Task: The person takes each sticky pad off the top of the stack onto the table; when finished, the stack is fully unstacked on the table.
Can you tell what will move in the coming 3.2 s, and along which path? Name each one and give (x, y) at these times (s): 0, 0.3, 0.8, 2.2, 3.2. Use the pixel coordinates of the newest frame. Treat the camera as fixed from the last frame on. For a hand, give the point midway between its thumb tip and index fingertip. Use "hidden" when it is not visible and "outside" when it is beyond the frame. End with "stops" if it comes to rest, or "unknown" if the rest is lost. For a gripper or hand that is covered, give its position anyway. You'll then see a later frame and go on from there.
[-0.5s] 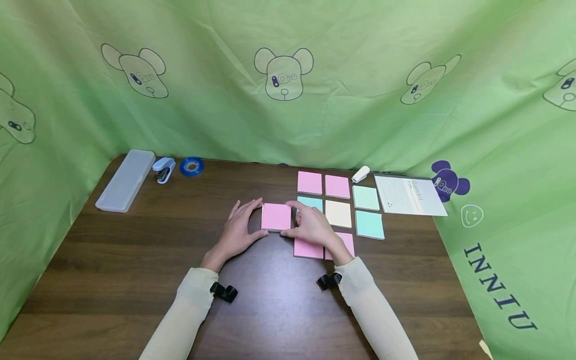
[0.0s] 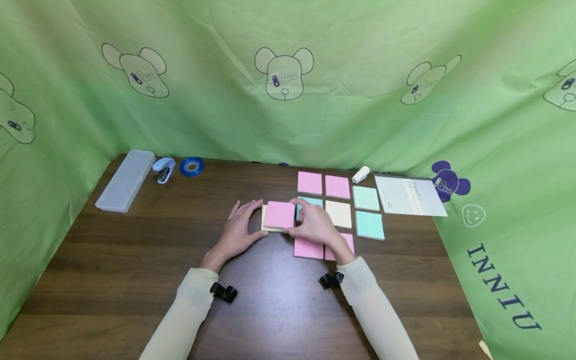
pink sticky pad: (280, 215) (284, 209) (285, 193) (280, 189) (279, 188)
right hand: (291, 217) (295, 212) (297, 195) (290, 190) unknown

